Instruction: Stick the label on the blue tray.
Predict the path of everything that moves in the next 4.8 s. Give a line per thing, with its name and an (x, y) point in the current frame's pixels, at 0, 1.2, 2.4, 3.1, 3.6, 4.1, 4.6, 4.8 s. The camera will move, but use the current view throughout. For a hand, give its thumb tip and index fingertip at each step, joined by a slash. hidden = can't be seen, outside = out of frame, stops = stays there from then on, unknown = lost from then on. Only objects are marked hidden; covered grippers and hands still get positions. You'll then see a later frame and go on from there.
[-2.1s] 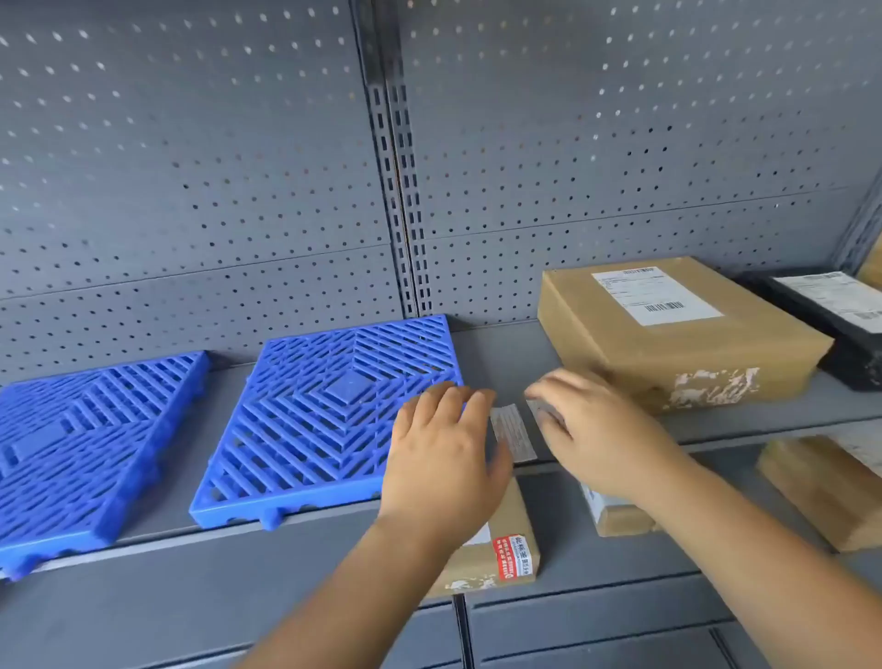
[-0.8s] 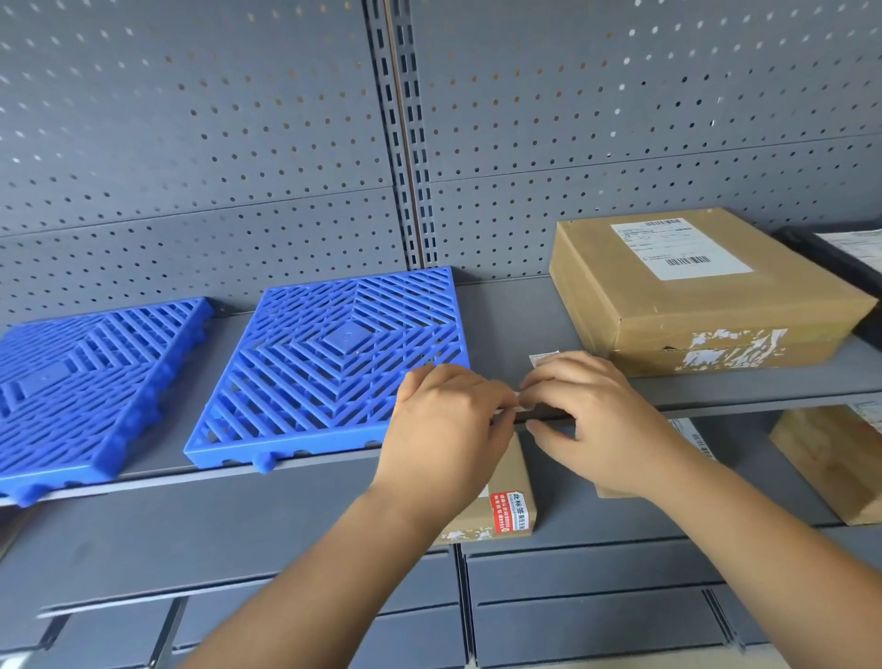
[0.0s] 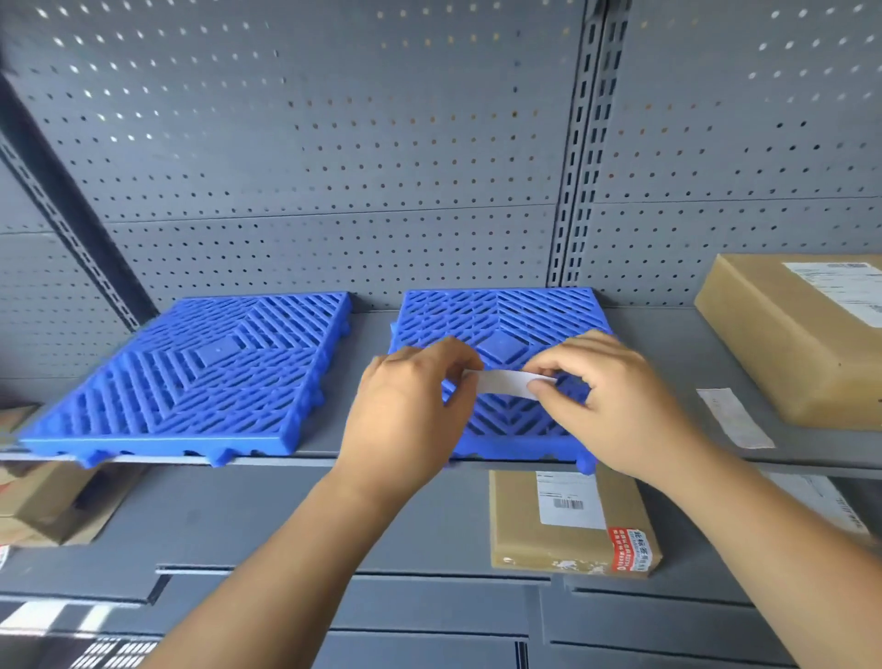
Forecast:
white paper label: (507, 382) (166, 406) (166, 423) (145, 424) stops
left hand: (467, 371)/(476, 368) (99, 415)/(110, 408) (88, 435)/(97, 426) (241, 391)/(254, 368) (501, 387)/(500, 357) (681, 439)/(682, 406) (720, 465)/(719, 449) (733, 472)/(726, 454)
right hand: (539, 384)/(531, 382) (174, 410)/(167, 413) (162, 429)/(172, 422) (321, 389)/(342, 374) (583, 375)/(589, 358) (774, 419)/(735, 398) (795, 462)/(735, 446) (794, 474)/(743, 452)

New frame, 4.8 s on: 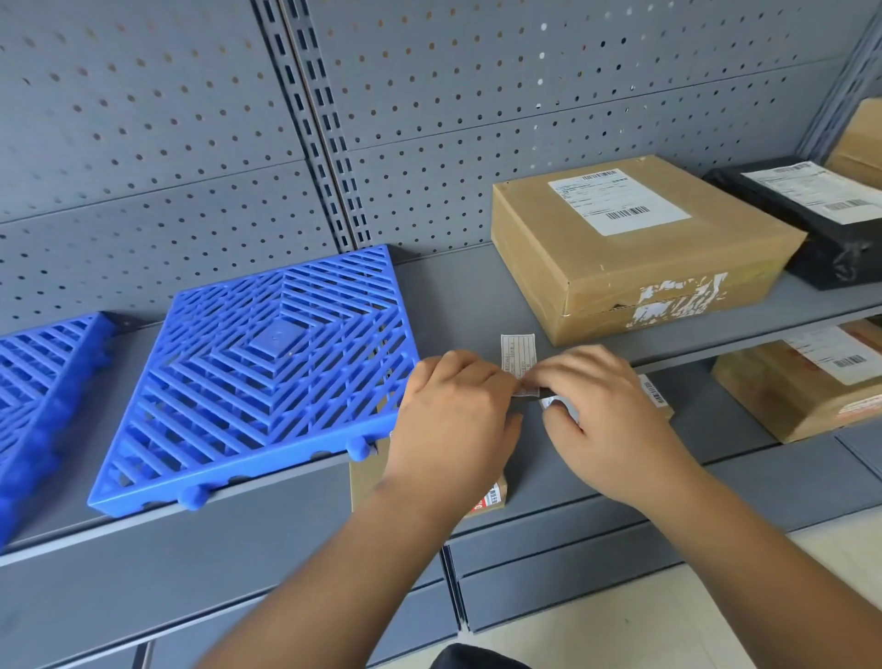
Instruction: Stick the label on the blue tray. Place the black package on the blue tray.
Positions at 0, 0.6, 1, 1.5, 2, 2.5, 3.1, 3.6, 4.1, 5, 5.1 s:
white paper label: (518, 357) (524, 373) (445, 367) (291, 383) (271, 429) stops
left hand: (513, 413)/(511, 396) (491, 388)/(491, 400) (399, 383)/(398, 381) (229, 402)/(240, 389) (202, 459)/(219, 453) (219, 464)/(220, 459) (185, 466)/(188, 437) (315, 458)/(301, 410) (880, 504)/(826, 400) outside outside
right hand: (559, 401)/(524, 389) (541, 393)/(529, 369) (464, 366)/(456, 363) (324, 375)/(316, 380) (294, 435)/(292, 439) (296, 443)/(293, 439) (309, 447)/(319, 414) (408, 469)/(433, 406) outside outside outside

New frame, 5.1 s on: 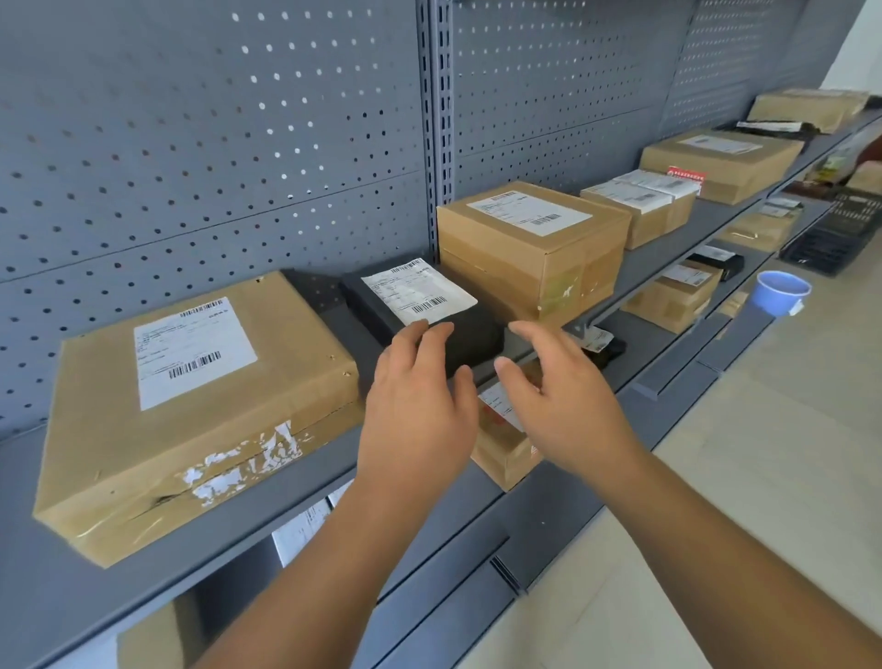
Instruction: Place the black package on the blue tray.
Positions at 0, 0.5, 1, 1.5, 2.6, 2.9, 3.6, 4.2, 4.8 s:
boxy black package: (422, 306) (421, 308) (421, 309) (445, 276) outside hidden outside outside outside
left hand: (460, 367)/(444, 324) (450, 325)/(405, 290) (436, 327)/(420, 320) (460, 296)/(455, 273) outside unknown
right hand: (502, 357)/(508, 320) (463, 306)/(474, 275) (461, 313)/(451, 312) (486, 290)/(501, 250) outside unknown

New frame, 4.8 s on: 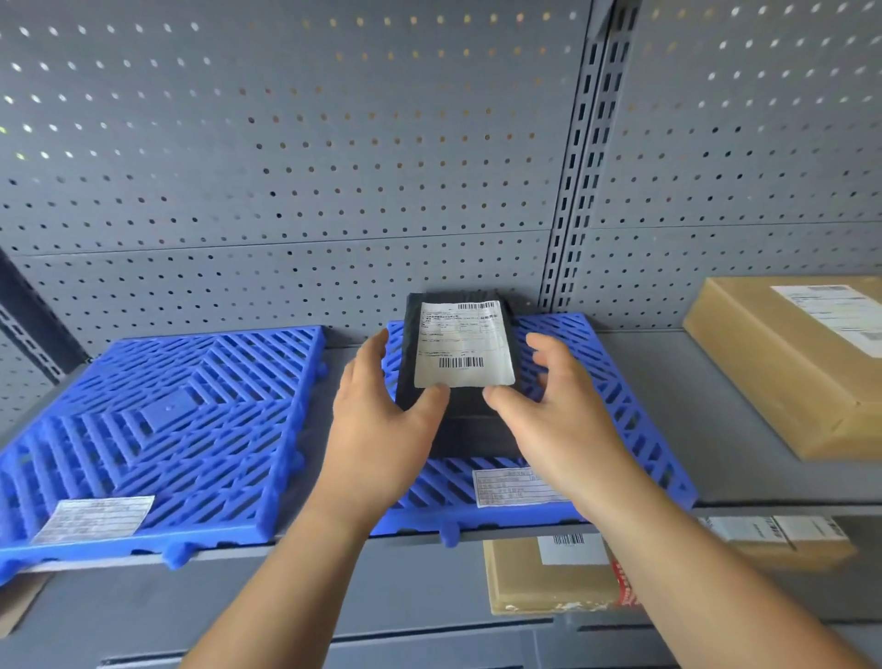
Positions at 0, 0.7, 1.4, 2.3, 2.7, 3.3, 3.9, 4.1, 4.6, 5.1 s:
boxy black package: (462, 366) (427, 347) stops
left hand: (438, 379)/(385, 326) (601, 406)/(556, 328) outside outside outside outside outside outside outside outside
right hand: (488, 382)/(527, 324) (645, 414)/(672, 352) outside outside outside outside outside outside outside outside

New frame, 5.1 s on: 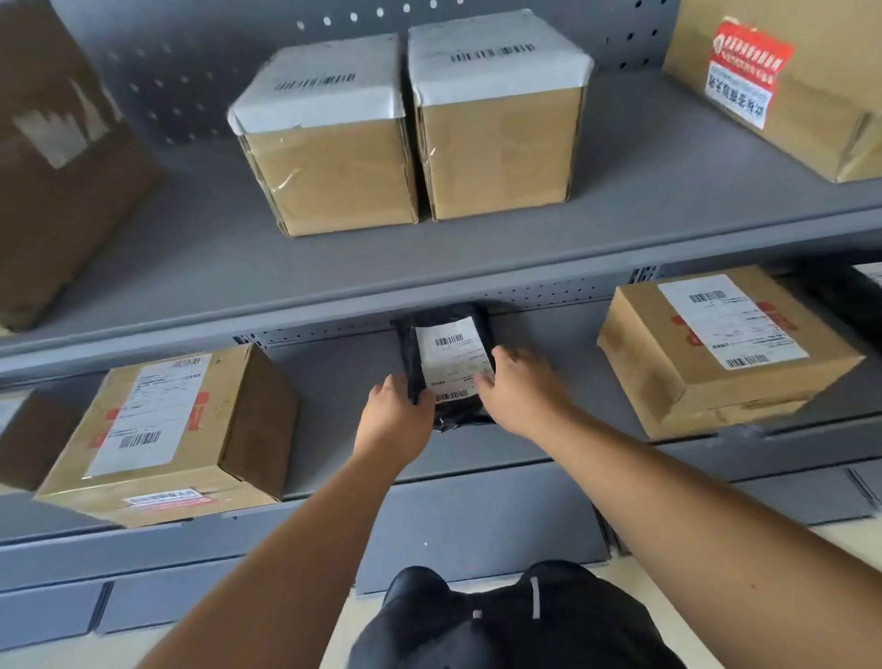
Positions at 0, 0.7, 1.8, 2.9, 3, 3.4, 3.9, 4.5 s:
crinkled black package: (449, 363) (449, 374) (424, 440) outside hidden hidden hidden hidden
left hand: (425, 389)/(412, 389) (426, 386)/(430, 386) (364, 468)/(363, 467) unknown
right hand: (482, 371)/(501, 367) (479, 374)/(486, 360) (467, 433)/(462, 412) unknown

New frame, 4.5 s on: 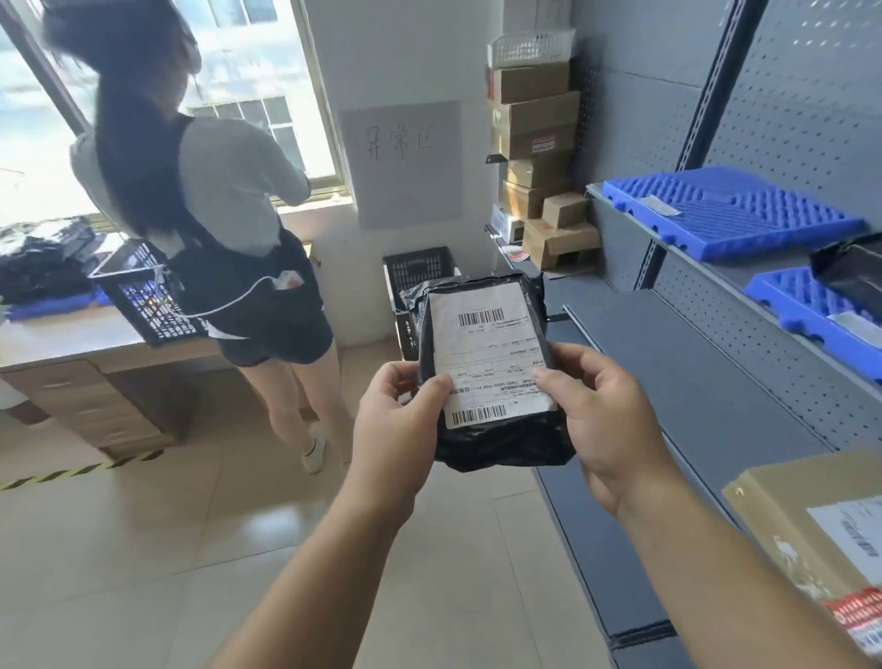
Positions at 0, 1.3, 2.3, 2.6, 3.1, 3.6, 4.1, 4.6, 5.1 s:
crinkled black package: (489, 368) outside outside outside outside outside outside hidden hidden
left hand: (443, 377)/(439, 373) outside outside outside outside outside outside unknown
right hand: (539, 369)/(535, 350) outside outside outside outside outside outside unknown

